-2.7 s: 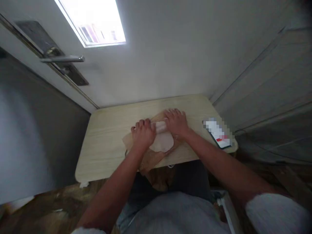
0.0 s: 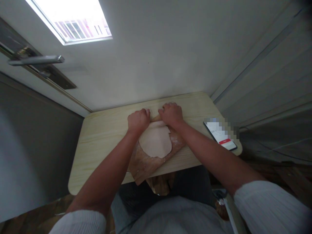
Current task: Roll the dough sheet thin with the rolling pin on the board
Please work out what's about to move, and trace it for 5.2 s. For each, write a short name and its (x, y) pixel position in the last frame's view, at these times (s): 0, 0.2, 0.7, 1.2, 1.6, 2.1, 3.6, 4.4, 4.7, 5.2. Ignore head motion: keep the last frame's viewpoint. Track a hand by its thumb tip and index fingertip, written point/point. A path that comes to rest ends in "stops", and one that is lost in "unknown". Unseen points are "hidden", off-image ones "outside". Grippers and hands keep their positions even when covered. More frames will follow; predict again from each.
pale wooden rolling pin: (155, 124) (157, 126) (159, 132) (148, 135) (145, 132) (142, 128) (144, 129) (161, 139) (161, 136) (159, 132)
left hand: (150, 111)/(145, 116) (149, 115)/(146, 117) (155, 134)/(149, 128) (145, 144)/(141, 139) (142, 139)/(137, 131) (138, 132)/(134, 127) (140, 135)/(135, 127) (156, 142)/(153, 134) (155, 133)/(153, 123) (155, 125)/(149, 122)
right hand: (160, 109)/(164, 109) (161, 113)/(164, 109) (165, 126)/(169, 118) (153, 119)/(153, 112) (148, 116)/(149, 110) (143, 112)/(147, 107) (148, 114)/(150, 111) (173, 131)/(170, 122) (167, 126)/(167, 118) (164, 119)/(165, 115)

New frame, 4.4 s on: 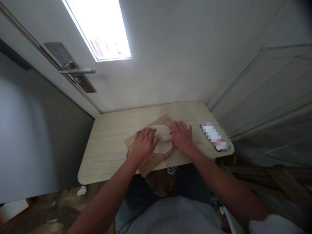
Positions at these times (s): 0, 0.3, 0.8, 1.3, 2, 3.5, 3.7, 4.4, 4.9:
pale wooden rolling pin: (163, 137) (163, 135) (162, 131) (161, 129) (160, 127) (159, 125) (159, 126) (159, 124) (159, 123)
left hand: (159, 138)/(157, 132) (159, 131)/(156, 123) (158, 125)/(153, 123) (156, 120)/(150, 124) (156, 117)/(151, 122) (153, 113)/(150, 118) (153, 116)/(150, 120) stops
right hand: (174, 130)/(172, 123) (169, 126)/(168, 120) (166, 121)/(167, 118) (165, 117)/(167, 117) (164, 114)/(168, 113) (163, 113)/(166, 117) (164, 116)/(166, 116) (162, 114)/(165, 115) (162, 112)/(165, 114)

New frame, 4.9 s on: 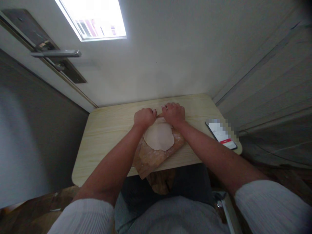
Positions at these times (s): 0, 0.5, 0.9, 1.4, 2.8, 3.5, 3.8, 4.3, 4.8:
pale wooden rolling pin: (160, 120) (159, 118) (159, 118) (162, 122) (151, 139) (161, 120) (176, 111) stops
left hand: (155, 110)/(150, 116) (155, 108)/(150, 112) (155, 107)/(150, 112) (156, 116)/(152, 115) (146, 151)/(144, 144) (149, 125)/(147, 113) (160, 124)/(158, 119) (162, 125)/(161, 122) (148, 125)/(146, 123)
right hand: (164, 107)/(167, 109) (163, 104)/(167, 107) (163, 104)/(167, 106) (166, 113)/(168, 108) (158, 125)/(160, 118) (172, 127)/(171, 122) (179, 122)/(180, 123) stops

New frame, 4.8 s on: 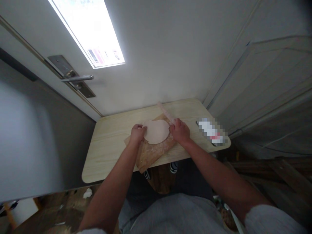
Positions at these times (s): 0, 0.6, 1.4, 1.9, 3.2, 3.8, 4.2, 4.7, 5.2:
pale wooden rolling pin: (168, 115) (156, 128) (154, 139) (154, 136) (153, 131) (152, 129) stops
left hand: (146, 127)/(144, 126) (139, 135)/(139, 135) (146, 137)/(145, 139) (144, 134)/(144, 130) (143, 124)/(143, 127) (143, 120)/(141, 125) stops
right hand: (172, 124)/(175, 123) (165, 135)/(165, 130) (161, 131)/(161, 125) (160, 128)/(161, 121) (157, 119)/(160, 114) (156, 114)/(161, 112) (155, 111)/(162, 111) (154, 109)/(160, 110) (155, 112)/(161, 111)

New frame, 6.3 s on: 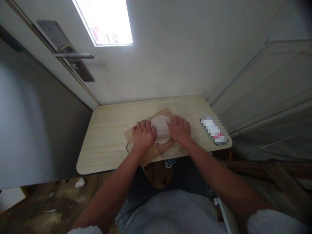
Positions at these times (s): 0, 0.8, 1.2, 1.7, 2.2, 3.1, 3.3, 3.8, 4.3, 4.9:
pale wooden rolling pin: (162, 133) (161, 126) (161, 125) (160, 123) (162, 129) (165, 133) (165, 131) (165, 128) (165, 126) (164, 124)
left hand: (153, 128)/(150, 126) (154, 118)/(151, 117) (153, 114)/(150, 117) (153, 110)/(149, 114) (153, 120)/(151, 121) (157, 127)/(155, 119) (158, 123)/(155, 116) (158, 118)/(154, 117) (157, 115)/(153, 116) (157, 112)/(152, 115)
right hand: (169, 122)/(172, 117) (165, 113)/(171, 113) (163, 109)/(171, 110) (163, 105)/(170, 107) (169, 116)/(172, 113) (173, 124)/(176, 119) (172, 121)/(175, 116) (171, 116)/(173, 114) (170, 113)/(174, 116) (170, 109)/(174, 115)

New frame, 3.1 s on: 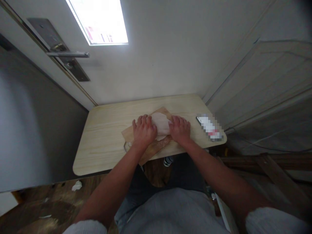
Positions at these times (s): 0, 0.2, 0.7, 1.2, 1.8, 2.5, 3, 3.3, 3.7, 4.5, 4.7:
pale wooden rolling pin: (163, 131) (162, 129) (162, 126) (162, 125) (162, 123) (161, 121) (162, 122) (163, 126) (165, 135) (164, 129) (163, 127)
left hand: (154, 125)/(152, 118) (155, 122)/(153, 115) (155, 117)/(151, 116) (155, 114)/(150, 115) (154, 111)/(150, 114) (154, 107)/(149, 112) (154, 111)/(150, 111) (156, 117)/(152, 111) (158, 131)/(152, 122) (158, 123)/(155, 115) (158, 120)/(155, 112)
right hand: (170, 123)/(173, 117) (169, 119)/(172, 115) (168, 114)/(170, 113) (167, 111)/(171, 114) (167, 107)/(171, 114) (165, 103)/(171, 111) (166, 108)/(171, 109) (168, 116)/(172, 111) (173, 129)/(175, 120) (171, 123)/(172, 116) (170, 120)/(171, 113)

